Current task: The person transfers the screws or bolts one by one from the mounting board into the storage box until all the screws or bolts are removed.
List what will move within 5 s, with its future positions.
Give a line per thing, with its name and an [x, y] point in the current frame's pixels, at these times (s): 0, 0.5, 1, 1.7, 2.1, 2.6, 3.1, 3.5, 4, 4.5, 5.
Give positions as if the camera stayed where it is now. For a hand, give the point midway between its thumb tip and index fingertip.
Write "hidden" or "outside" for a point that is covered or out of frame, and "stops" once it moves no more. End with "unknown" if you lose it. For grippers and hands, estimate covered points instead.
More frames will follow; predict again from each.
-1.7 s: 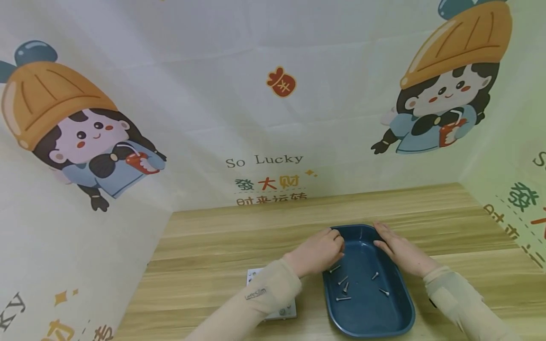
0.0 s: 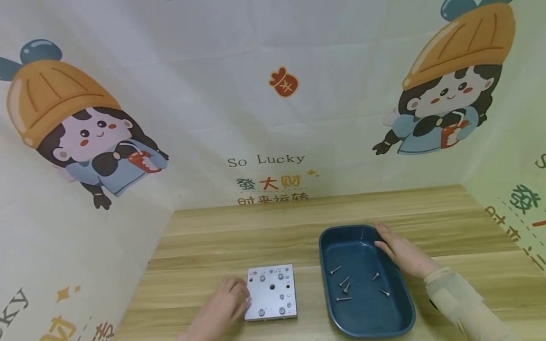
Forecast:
silver screw: [248, 299] [249, 299] [249, 292] hidden hidden hidden [357, 268] [352, 280] stops
left hand: [245, 289] [245, 290] [244, 278] [288, 239] [313, 231] [335, 239] [347, 252] [343, 254] [321, 243] [279, 253] [270, 267]

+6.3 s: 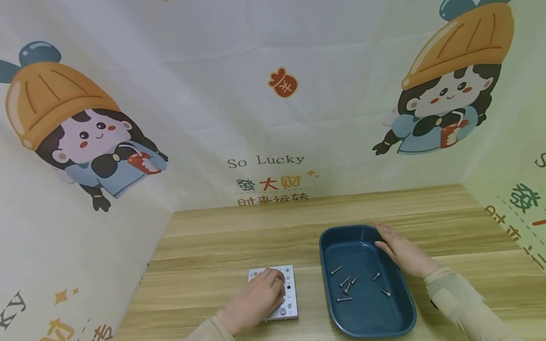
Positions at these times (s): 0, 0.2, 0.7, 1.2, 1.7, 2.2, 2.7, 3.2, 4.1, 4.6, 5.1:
silver screw: [282, 296] [282, 295] [296, 283] [310, 271] hidden hidden hidden [335, 278] stops
left hand: [276, 286] [276, 282] [279, 273] [303, 261] [331, 258] [346, 258] [343, 256] [334, 252] [280, 272] [282, 291] [283, 293]

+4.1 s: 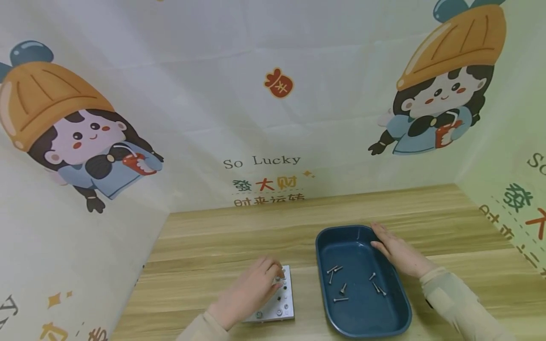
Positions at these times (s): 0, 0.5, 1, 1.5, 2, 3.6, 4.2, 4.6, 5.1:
silver screw: [286, 306] [285, 306] [286, 305] [287, 305] [287, 304] hidden hidden hidden [352, 273]
left hand: [276, 273] [278, 291] [279, 294] [279, 295] [279, 293] [299, 244] [332, 245] [337, 252] [335, 256]

